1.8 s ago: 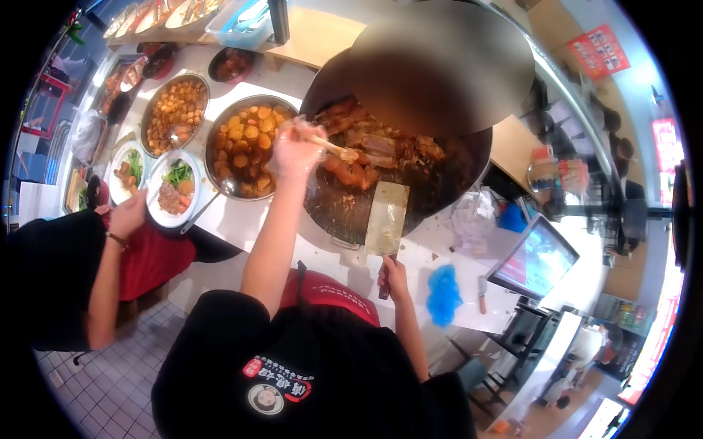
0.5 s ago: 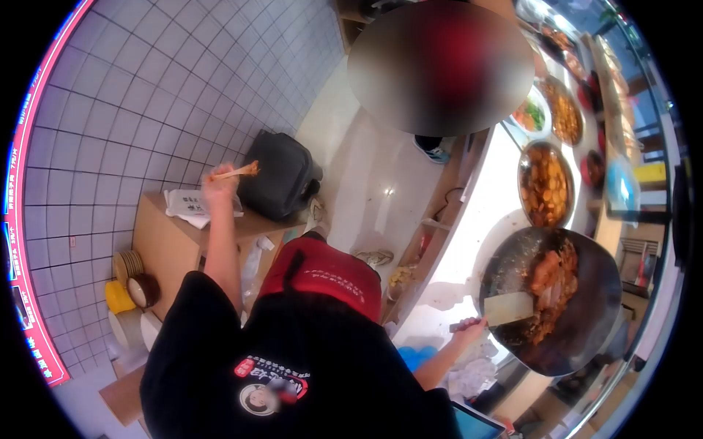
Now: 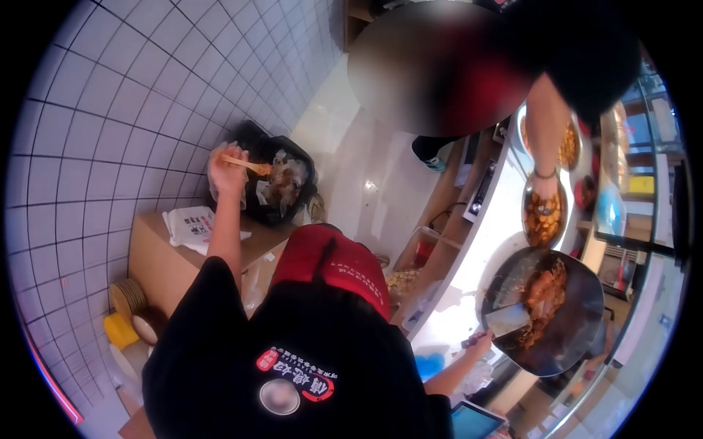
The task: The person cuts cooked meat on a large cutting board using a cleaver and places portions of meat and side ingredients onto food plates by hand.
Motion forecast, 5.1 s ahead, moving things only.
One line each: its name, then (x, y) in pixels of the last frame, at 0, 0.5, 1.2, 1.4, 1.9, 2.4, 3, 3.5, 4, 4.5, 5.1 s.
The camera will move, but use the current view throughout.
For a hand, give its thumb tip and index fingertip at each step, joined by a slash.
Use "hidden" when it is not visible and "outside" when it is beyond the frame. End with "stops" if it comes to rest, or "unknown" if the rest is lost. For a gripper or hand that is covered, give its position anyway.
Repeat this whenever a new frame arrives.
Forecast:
cleaver with wooden handle: (506, 320) (504, 318) (500, 320) (498, 319) (496, 311) (498, 305) (497, 306) (496, 307) (498, 307) (500, 309) (498, 331)
large leg bone: hidden hidden hidden hidden hidden hidden hidden (547, 306) (560, 303) (553, 297) (536, 320)
chunk of braised pork with skin: (542, 292) (542, 292) (542, 292) (538, 297) (535, 303) (535, 309) (519, 298) (527, 302) stops
left hand: (219, 153)/(226, 148) (281, 160)/(283, 163) (523, 280)/(533, 275) (535, 288)/(546, 284) (535, 292)/(541, 299) (532, 311)/(547, 319) (537, 307)/(538, 300) (547, 297)/(550, 302) (557, 300)/(557, 300) (557, 289)/(551, 293) (533, 315)/(527, 321)
right hand: (493, 329)/(483, 336) (493, 326)/(484, 331) (479, 330)/(471, 332) (478, 331)/(471, 333) (479, 315)/(474, 316) (482, 305)/(478, 301) (483, 305)/(479, 302) (482, 306)/(477, 302) (482, 306)/(478, 303) (484, 308)/(478, 307) (482, 331)/(474, 328)

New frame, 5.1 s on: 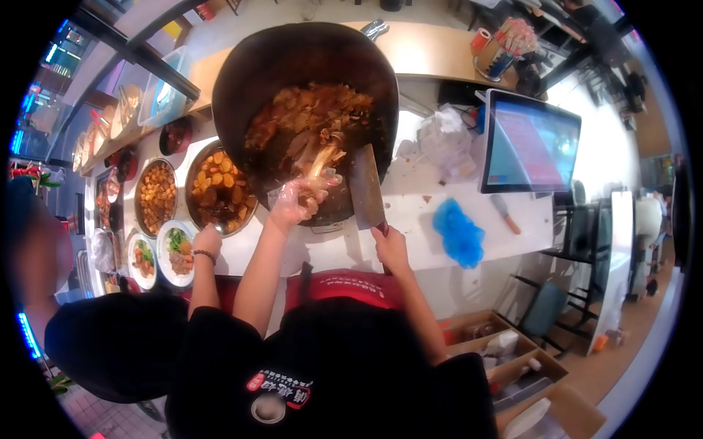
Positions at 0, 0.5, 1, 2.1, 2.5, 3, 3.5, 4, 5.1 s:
cleaver with wooden handle: (367, 190) (386, 182) (386, 188) (377, 194) (339, 191) (295, 232) (289, 340) (309, 403) (323, 412)
large leg bone: (320, 164) (349, 167) (350, 170) (348, 167) (319, 180) (276, 240) (286, 347) (314, 404) (330, 411)
left hand: (314, 184)/(328, 172) (344, 183)/(357, 174) (345, 182)/(358, 175) (350, 191)/(350, 187) (312, 210)/(310, 195) (256, 269)/(271, 253) (284, 378)/(287, 358) (323, 426)/(319, 412) (354, 408)/(354, 405)
right hand: (374, 227)/(377, 231) (401, 221)/(407, 223) (398, 226)/(402, 229) (391, 225)/(395, 235) (360, 226)/(365, 241) (329, 252)/(341, 262) (318, 333)/(331, 332) (326, 393)/(333, 387) (328, 407)/(335, 402)

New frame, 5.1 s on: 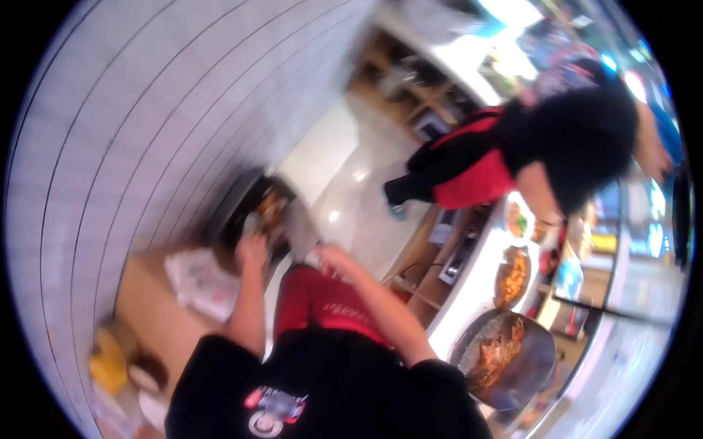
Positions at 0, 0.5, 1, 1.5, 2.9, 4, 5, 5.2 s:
cleaver with wooden handle: (301, 228) (419, 265) (482, 336) (475, 370) (464, 364) stops
left hand: (262, 244)/(259, 241) (331, 234)/(325, 229) (476, 276)/(480, 281) (502, 308)/(502, 311) (509, 348)/(504, 348) (529, 305)/(528, 303) stops
right hand: (313, 248)/(316, 261) (420, 297)/(414, 300) (459, 358)/(455, 363) (461, 370)/(454, 370) (455, 363)/(451, 363) (459, 358)/(457, 357) stops

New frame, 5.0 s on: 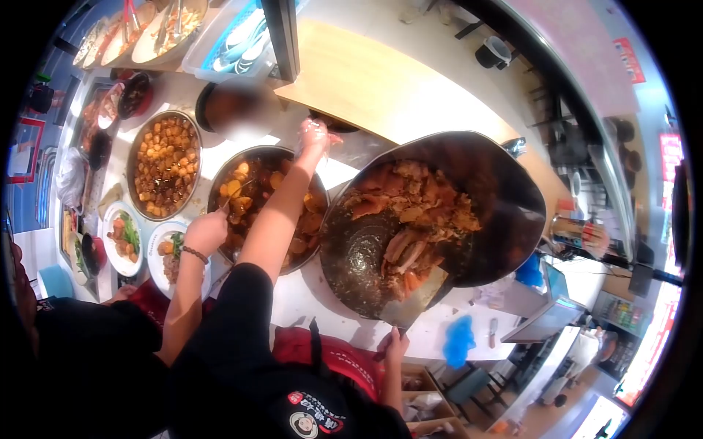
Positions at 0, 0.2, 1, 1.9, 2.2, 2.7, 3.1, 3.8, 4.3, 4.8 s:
cleaver with wooden handle: (415, 300) (416, 299) (415, 300) (413, 298) (418, 299) (448, 305) (458, 299) (445, 304) (424, 301) (404, 279)
chunk of braised pork with skin: (409, 260) (409, 260) (409, 260) (409, 260) (409, 260) (436, 255) (442, 266) stops
braised egg: hidden hidden (239, 200) (239, 200) (239, 200) (239, 200) (239, 200) (332, 247) (381, 270) (376, 257)
left hand: (321, 122)/(319, 122) (327, 116)/(326, 119) (313, 137)/(313, 142) (312, 153)/(317, 153) (326, 263)/(324, 248) (448, 269)/(425, 248) (441, 290)/(440, 273) (402, 259)/(395, 236) (393, 286)/(391, 270) (372, 265)/(367, 255)
right hand: (396, 327)/(389, 337) (396, 327)/(390, 337) (394, 328)/(391, 334) (396, 327)/(392, 335) (404, 331)/(401, 337) (431, 337)/(427, 340) (445, 337)/(444, 339) (436, 345)/(436, 343) (422, 340)/(424, 339) (407, 318)/(413, 317)

